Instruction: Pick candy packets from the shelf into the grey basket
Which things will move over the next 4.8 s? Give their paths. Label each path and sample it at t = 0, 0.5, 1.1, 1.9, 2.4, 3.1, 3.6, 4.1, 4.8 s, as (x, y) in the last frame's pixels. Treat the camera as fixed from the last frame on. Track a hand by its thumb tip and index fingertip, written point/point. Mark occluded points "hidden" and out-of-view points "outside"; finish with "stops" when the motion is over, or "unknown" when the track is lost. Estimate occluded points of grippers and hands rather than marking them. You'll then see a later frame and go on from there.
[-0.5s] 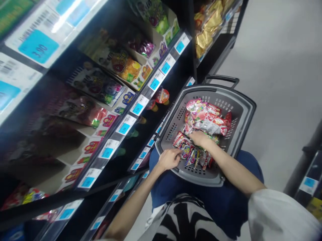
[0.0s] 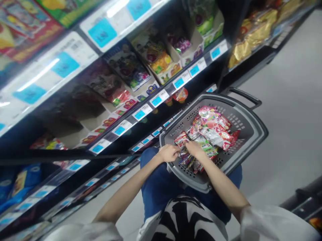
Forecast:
blue blueberry QQ candy packet: hidden hidden hidden (171, 132) (173, 130) (174, 125) (165, 130) (161, 133) (162, 132)
left hand: (177, 153)/(179, 155) (181, 155)/(181, 155) (186, 156)/(184, 150) (168, 118)/(163, 125) (169, 116)/(165, 123) (168, 113)/(168, 116) (154, 108)/(153, 119) (145, 111)/(150, 122) (149, 111)/(151, 121)
right hand: (185, 151)/(186, 146) (184, 155)/(186, 151) (188, 149)/(190, 148) (167, 145)/(170, 137) (168, 145)/(172, 139) (169, 138)/(176, 135) (169, 141)/(165, 143) (165, 147)/(156, 148) (165, 146)/(158, 147)

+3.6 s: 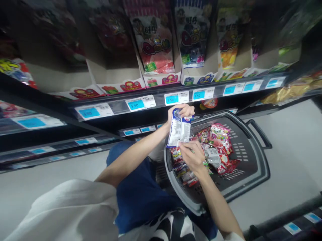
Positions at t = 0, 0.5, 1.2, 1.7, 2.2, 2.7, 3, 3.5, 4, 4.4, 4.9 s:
blue blueberry QQ candy packet: (179, 130) (173, 131) (174, 131) (175, 130) (183, 140) (232, 100) (228, 43) (206, 55) (197, 57) (194, 45) (194, 45)
left hand: (185, 102)/(178, 113) (172, 99)/(172, 114) (175, 101)/(172, 114) (177, 101)/(173, 114) (197, 111)/(189, 126) (187, 104)/(195, 110) (191, 109)/(194, 116) (191, 110)/(195, 114) (194, 116)/(197, 121) (193, 126)/(195, 128) (196, 133)/(197, 135)
right hand: (182, 146)/(178, 146) (176, 150)/(170, 149) (175, 149)/(170, 148) (176, 150)/(170, 148) (186, 140)/(185, 134) (222, 114)/(218, 110) (214, 50)/(223, 48) (205, 43)/(215, 29) (201, 59)/(199, 41) (224, 118)/(220, 117) (201, 145)/(204, 141)

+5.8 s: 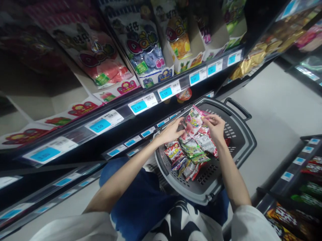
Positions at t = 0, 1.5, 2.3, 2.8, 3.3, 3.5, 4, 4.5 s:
pink peach QQ candy packet: (195, 121) (198, 127) (199, 128) (200, 128) (200, 125) (203, 128) (205, 129) (204, 131)
left hand: (185, 131)/(185, 119) (195, 139)/(190, 132) (197, 142)/(193, 133) (198, 140)/(194, 132) (191, 134)/(194, 133) (191, 141)/(201, 141) (193, 143)/(204, 145) (192, 144)/(205, 146)
right hand: (203, 119)/(205, 118) (204, 118)/(206, 118) (206, 118)/(208, 116) (204, 118)/(207, 115) (209, 113)/(201, 119) (215, 112)/(200, 115) (218, 114)/(203, 110) (217, 115)/(202, 110)

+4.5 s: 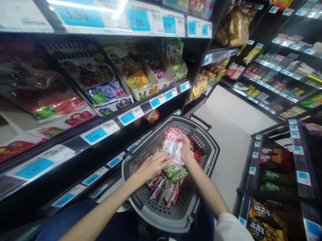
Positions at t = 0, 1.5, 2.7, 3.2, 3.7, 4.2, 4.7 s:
pink peach QQ candy packet: (173, 147) (171, 141) (169, 142) (169, 142) (176, 143) (171, 143) (176, 118)
left hand: (165, 162)/(177, 161) (166, 152)/(164, 148) (165, 149)/(162, 151) (165, 147)/(163, 149) (168, 160)/(173, 162) (171, 161)/(171, 164) (174, 175)/(174, 180)
right hand: (181, 130)/(170, 127) (175, 132)/(178, 128) (176, 132)/(176, 134) (179, 131)/(179, 133) (181, 130)/(181, 134) (167, 152)/(169, 147) (167, 122)/(173, 114)

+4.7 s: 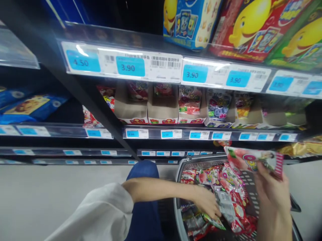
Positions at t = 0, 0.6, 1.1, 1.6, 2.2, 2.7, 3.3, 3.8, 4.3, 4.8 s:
pink peach QQ candy packet: (253, 161) (211, 106) (193, 106) (194, 108) (193, 106) (188, 104) (182, 101) stops
red QQ candy packet: hidden hidden hidden hidden hidden hidden (244, 194) (244, 194) (246, 198) (251, 181)
left hand: (211, 214)/(208, 218) (210, 201)/(209, 207) (214, 196)/(214, 201) (214, 195)/(214, 198) (212, 194)/(211, 196) (207, 189)/(203, 190) (202, 180)/(199, 181) (200, 181)/(199, 180) (201, 181)/(199, 180) (203, 181)/(202, 180)
right hand: (254, 163)/(262, 160) (212, 107)/(218, 113) (198, 102)/(195, 102) (189, 113)/(187, 106) (186, 115)/(183, 109) unknown

